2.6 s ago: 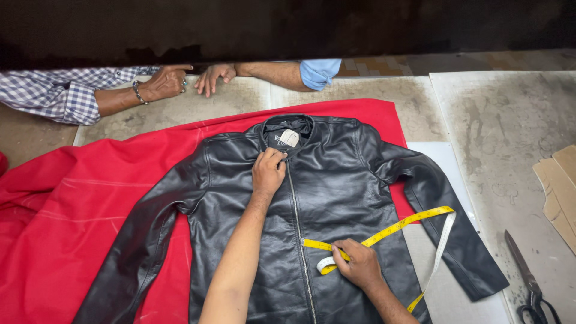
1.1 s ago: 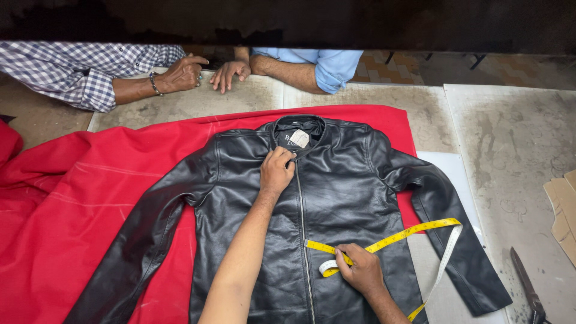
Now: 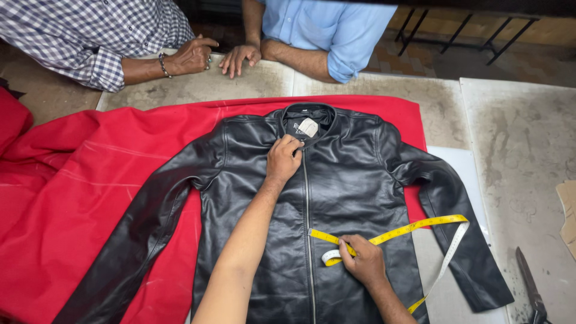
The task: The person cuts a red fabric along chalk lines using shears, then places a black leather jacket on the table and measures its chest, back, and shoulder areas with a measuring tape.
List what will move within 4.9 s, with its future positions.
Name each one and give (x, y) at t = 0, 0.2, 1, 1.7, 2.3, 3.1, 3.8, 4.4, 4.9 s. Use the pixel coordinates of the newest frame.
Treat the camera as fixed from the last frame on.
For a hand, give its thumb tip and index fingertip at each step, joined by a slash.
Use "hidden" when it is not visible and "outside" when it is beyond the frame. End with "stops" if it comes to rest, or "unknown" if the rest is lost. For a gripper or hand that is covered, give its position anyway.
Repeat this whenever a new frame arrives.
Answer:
yellow and white measuring tape: (387, 236) (388, 236) (392, 237) (389, 239) (391, 239) (392, 240) (393, 241) (386, 244) (330, 238)
left hand: (299, 150)/(301, 145) (300, 151)/(301, 145) (300, 151)/(302, 145) (289, 177)/(289, 163) (299, 157)/(309, 146) stops
right hand: (342, 241)/(343, 238) (342, 241)/(343, 239) (343, 243)/(344, 240) (340, 244)/(341, 241) (341, 245)/(343, 242) (342, 246)/(344, 243) (342, 247)/(344, 244) (340, 246)/(342, 242) (331, 227)/(333, 226)

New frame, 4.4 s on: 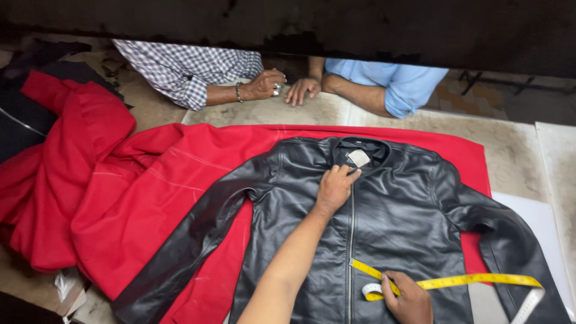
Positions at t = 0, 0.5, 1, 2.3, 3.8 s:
yellow and white measuring tape: (436, 283) (373, 269) (376, 274) (445, 291) (442, 294)
left hand: (349, 183)/(360, 171) (349, 182)/(358, 172) (349, 182)/(359, 171) (350, 187)/(361, 176) (321, 220)/(316, 195)
right hand: (384, 275)/(387, 272) (375, 256)/(377, 257) (384, 267)/(386, 265) (387, 285)/(389, 283) (390, 283)/(391, 279)

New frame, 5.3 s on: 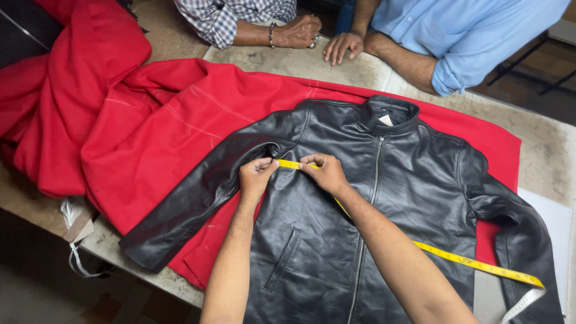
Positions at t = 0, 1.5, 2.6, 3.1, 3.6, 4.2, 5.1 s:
yellow and white measuring tape: (430, 249) (388, 198) (387, 196) (393, 252) (378, 261) (367, 259) (365, 265)
left hand: (277, 161)/(274, 156) (269, 163)/(265, 161) (271, 161)/(266, 161) (258, 223)/(254, 222) (253, 224)/(250, 218) (238, 228)/(235, 222) (239, 226)/(236, 221)
right hand: (301, 166)/(303, 161) (468, 223)/(480, 227) (484, 223)/(491, 228) (504, 280)/(505, 283) (467, 267)/(470, 272) (483, 295)/(493, 298) (484, 302)/(494, 302)

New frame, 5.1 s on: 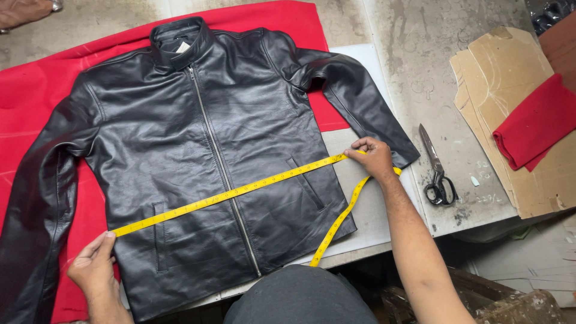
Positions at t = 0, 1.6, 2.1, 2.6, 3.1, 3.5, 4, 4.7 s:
black leather jacket: (220, 167) (220, 167) (207, 134) (242, 195) (233, 193) stops
yellow and white measuring tape: (256, 186) hidden (154, 239) (154, 239) (310, 241) (324, 257) (281, 210) (222, 194)
left hand: (111, 235)/(106, 232) (93, 50)/(56, 26) (138, 94)/(131, 89) (132, 245)/(137, 229) (159, 216)/(137, 198) (299, 256)/(316, 254) (218, 273)/(213, 268) (133, 215)/(116, 219)

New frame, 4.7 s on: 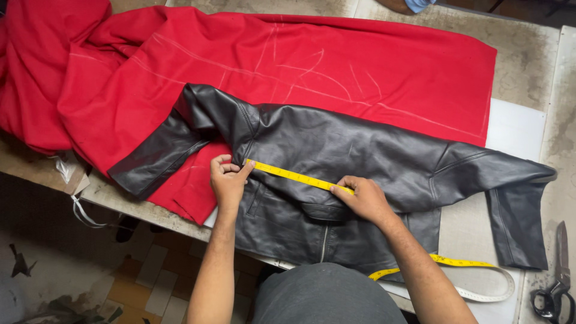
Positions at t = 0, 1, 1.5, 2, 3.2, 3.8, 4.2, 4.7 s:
yellow and white measuring tape: (315, 183) (364, 199) (364, 198) (363, 196) (381, 197) (388, 107) (339, 80) (339, 80)
left hand: (251, 162)/(236, 158) (241, 166)/(228, 164) (242, 166)/(229, 163) (244, 169)/(231, 155) (243, 168)/(235, 158) (240, 88)/(237, 78) (242, 89)/(242, 85) (247, 101)/(241, 95)
right hand: (332, 189)/(338, 190) (449, 223)/(448, 221) (445, 220)/(445, 218) (446, 221)/(445, 218) (416, 223)/(453, 201) (420, 148)/(426, 124) (376, 168)/(376, 165) (380, 146)/(389, 154)

